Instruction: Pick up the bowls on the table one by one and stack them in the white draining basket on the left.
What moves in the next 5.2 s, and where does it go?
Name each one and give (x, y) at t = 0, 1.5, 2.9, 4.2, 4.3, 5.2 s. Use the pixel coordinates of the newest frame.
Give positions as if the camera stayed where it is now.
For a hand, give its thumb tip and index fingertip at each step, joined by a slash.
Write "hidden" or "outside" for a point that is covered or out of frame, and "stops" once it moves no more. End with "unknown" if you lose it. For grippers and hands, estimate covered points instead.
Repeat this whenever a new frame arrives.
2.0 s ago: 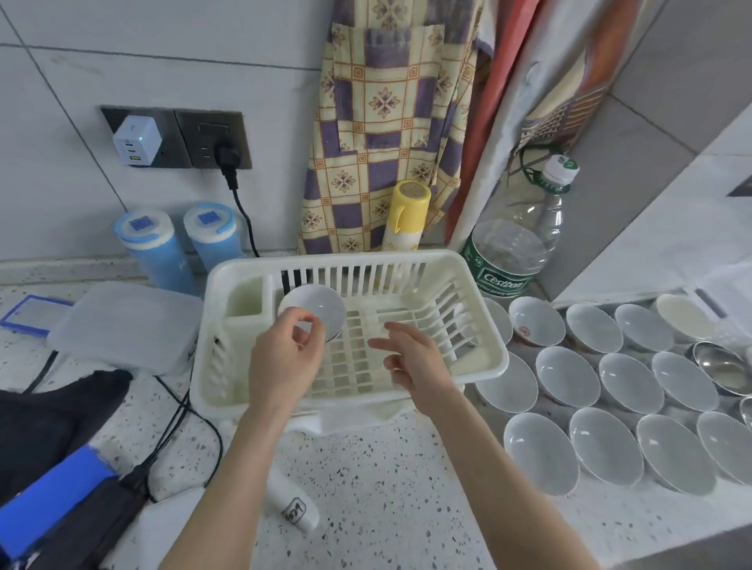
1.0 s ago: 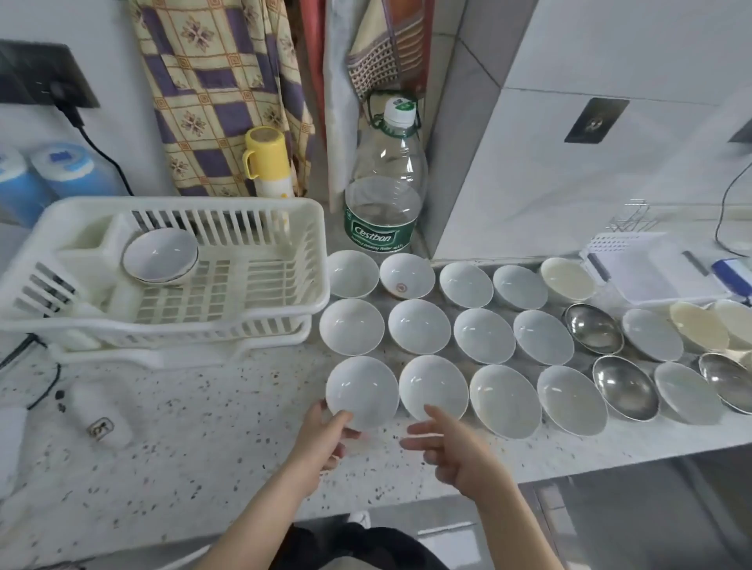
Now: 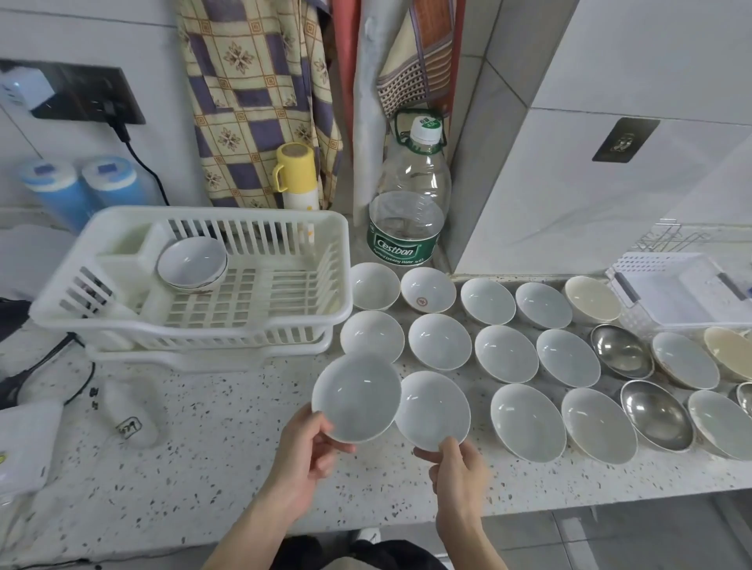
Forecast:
white ceramic bowl: (356, 398) (95, 234) (187, 248) stops
white ceramic bowl: (432, 410) (200, 241) hidden hidden hidden hidden
left hand: (329, 429)/(342, 411) (77, 259)/(101, 255) (154, 253)/(153, 231) (213, 263)/(229, 275) (277, 299)/(284, 315) (355, 376)/(355, 356)
right hand: (443, 450)/(434, 442) (218, 251)/(216, 267) (222, 255)/(219, 243) (324, 283)/(312, 277) (362, 298)/(349, 298) (445, 361)/(444, 366)

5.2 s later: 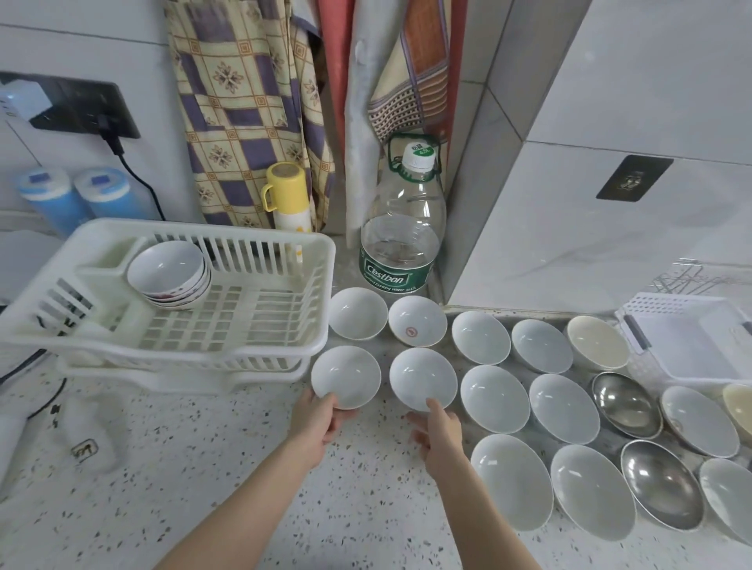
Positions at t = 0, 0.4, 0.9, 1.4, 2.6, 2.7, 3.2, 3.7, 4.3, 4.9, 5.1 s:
white ceramic bowl: (345, 376) (347, 405) (254, 347) (66, 274) (89, 259) (90, 259) (96, 261) (152, 265) (249, 258) (243, 276) (243, 277)
white ceramic bowl: (423, 378) (420, 382) (371, 320) (157, 243) (212, 270) (212, 272) (198, 271) (134, 247) (134, 247) hidden hidden
left hand: (329, 411)/(332, 388) (315, 430)/(327, 410) (205, 372)/(227, 359) (27, 301)/(42, 297) (59, 278)/(77, 276) (59, 279)/(78, 276) (66, 281)/(82, 280) (117, 282)/(135, 276) (219, 274)/(226, 283) (224, 292)/(225, 298) (225, 298)/(228, 296)
right hand: (426, 402)/(426, 406) (427, 413)/(418, 410) (386, 363)/(387, 357) (229, 274)/(218, 277) (269, 305)/(282, 302) (272, 309)/(284, 305) (267, 308)/(271, 302) (253, 259)/(247, 266) (280, 269)/(270, 274) (274, 283)/(271, 287) (275, 284)/(272, 288)

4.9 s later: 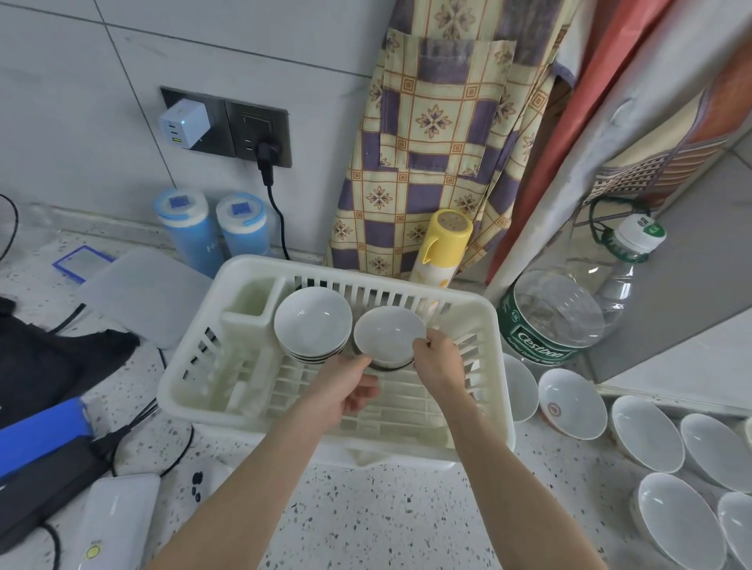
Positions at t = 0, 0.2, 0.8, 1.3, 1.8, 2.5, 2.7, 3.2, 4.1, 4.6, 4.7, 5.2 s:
white bowl with floral pattern: (521, 388) (521, 388) (521, 388) (521, 388) (521, 388) (506, 387) (503, 387) (516, 421) (433, 395) (309, 335) (307, 330) (316, 303)
white bowl with red emblem: (572, 404) (572, 404) (572, 404) (572, 404) (572, 404) (574, 404) (569, 403) (616, 418) (615, 377) (422, 337) (411, 330) (393, 332)
left hand: (371, 354)/(371, 361) (372, 361)/(377, 360) (376, 367)/(379, 362) (452, 429)/(467, 441) (560, 471)/(565, 481) (506, 418)/(495, 408) (503, 418)/(490, 403) (499, 453)/(497, 444) (393, 423)/(404, 420) (282, 363)/(298, 365) (280, 357)/(295, 360) (291, 334)/(305, 333)
right hand: (422, 346)/(417, 350) (421, 346)/(414, 349) (440, 341)/(443, 331) (555, 402)/(542, 387) (633, 444)/(618, 443) (588, 434)/(580, 435) (582, 432)/(572, 428) (630, 458)/(613, 448) (628, 431)/(613, 425) (452, 352)/(438, 357) (440, 345)/(425, 353) (419, 341)/(416, 346)

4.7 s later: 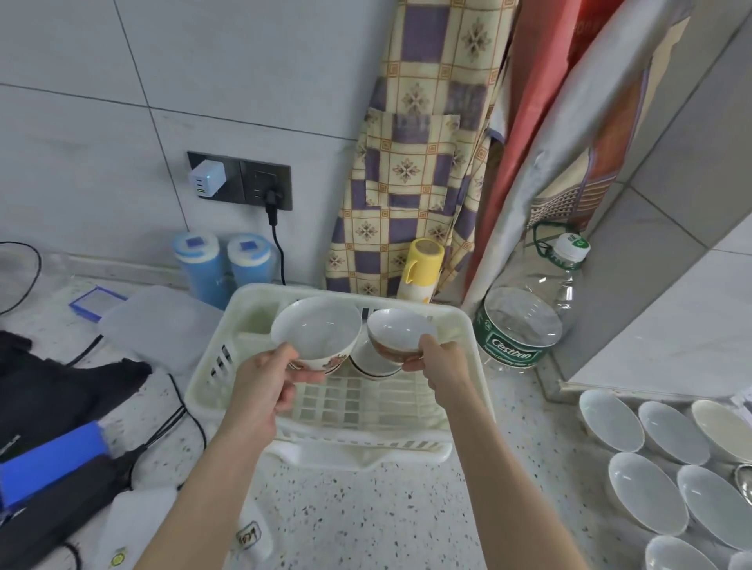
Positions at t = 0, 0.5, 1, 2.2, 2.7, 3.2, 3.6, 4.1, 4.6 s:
white bowl with floral pattern: (316, 333) (321, 313) (341, 312) (390, 329) (382, 336) stops
white bowl with red emblem: (401, 334) (385, 342) (385, 345) (357, 338) hidden hidden hidden hidden hidden
large white ceramic bowl: (679, 556) (679, 556) (679, 556) (679, 556) (679, 556) (679, 556) (679, 556) (679, 556) outside
left hand: (294, 356)/(306, 360) (301, 339)/(313, 340) (323, 336)/(331, 338) (364, 348)/(366, 372) (371, 351)/(368, 358) (369, 362)/(373, 371) (398, 422)/(406, 431) (566, 549)/(567, 554) outside
right hand: (425, 345)/(414, 354) (408, 347)/(405, 354) (403, 362)/(396, 356) (423, 339)/(417, 350) (410, 350)/(407, 344) (421, 348)/(425, 340) (488, 424)/(477, 410) (632, 519)/(619, 508) outside

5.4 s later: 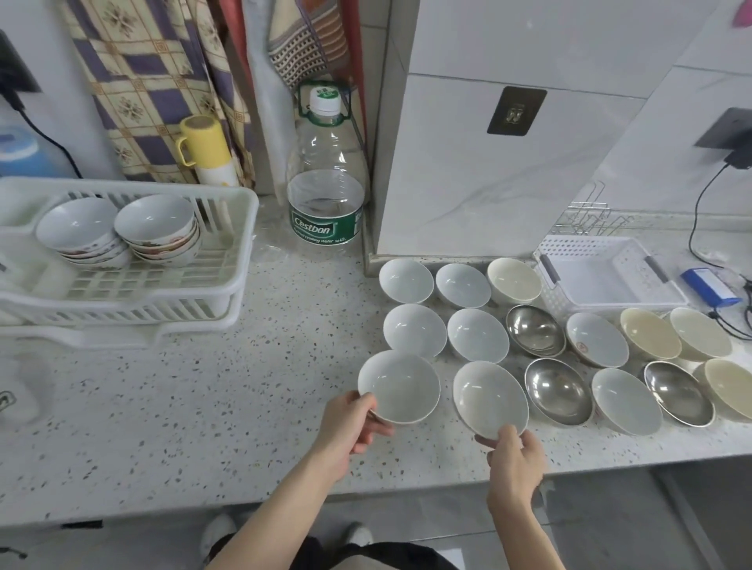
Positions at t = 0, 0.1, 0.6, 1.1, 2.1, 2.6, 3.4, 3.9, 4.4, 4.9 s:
large white ceramic bowl: (398, 387) (386, 376) (232, 301) (5, 246) outside (11, 222) (63, 250) (98, 270) (106, 278) (115, 280)
large white ceramic bowl: (490, 401) (478, 390) (336, 310) (132, 253) (103, 280) (97, 279) (109, 289) hidden hidden hidden
left hand: (372, 411)/(381, 403) (359, 399)/(367, 390) (185, 324)/(205, 324) outside outside outside (20, 259)/(35, 266) (58, 261)/(67, 276) (66, 281)/(65, 289) (74, 284)/(68, 290)
right hand: (502, 436)/(492, 430) (489, 427)/(480, 422) (351, 346)/(343, 349) (157, 262)/(150, 274) (142, 287)/(139, 288) (149, 294)/(131, 295) (135, 247)/(132, 271) (143, 278)/(137, 274) (140, 279)/(141, 290) (150, 274)/(164, 267)

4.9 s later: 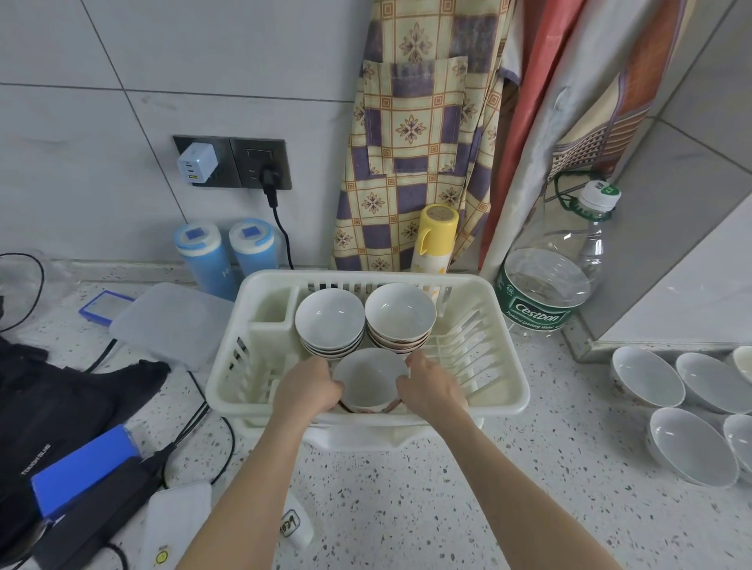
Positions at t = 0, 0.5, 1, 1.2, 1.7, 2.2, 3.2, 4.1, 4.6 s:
white ceramic bowl: (692, 447) (692, 447) (692, 447) (692, 447) (692, 447) (692, 447) (688, 454) (424, 359) (290, 333)
white ceramic bowl: (740, 443) (740, 443) (740, 443) (740, 443) (740, 443) (740, 443) (749, 459) (546, 379) (396, 372)
left hand: (333, 384)/(327, 390) (337, 380)/(326, 384) (330, 392)/(330, 395) (331, 388)/(331, 394) (339, 352)/(338, 351) (593, 433)/(605, 458) (670, 476)/(668, 470) (401, 391)/(409, 382) (271, 362)/(277, 358)
right hand: (411, 377)/(410, 364) (391, 373)/(412, 360) (414, 390)/(403, 396) (410, 391)/(403, 393) (426, 369)/(416, 359) (713, 467)/(696, 461) outside (606, 420)/(587, 419) (442, 385)/(437, 392)

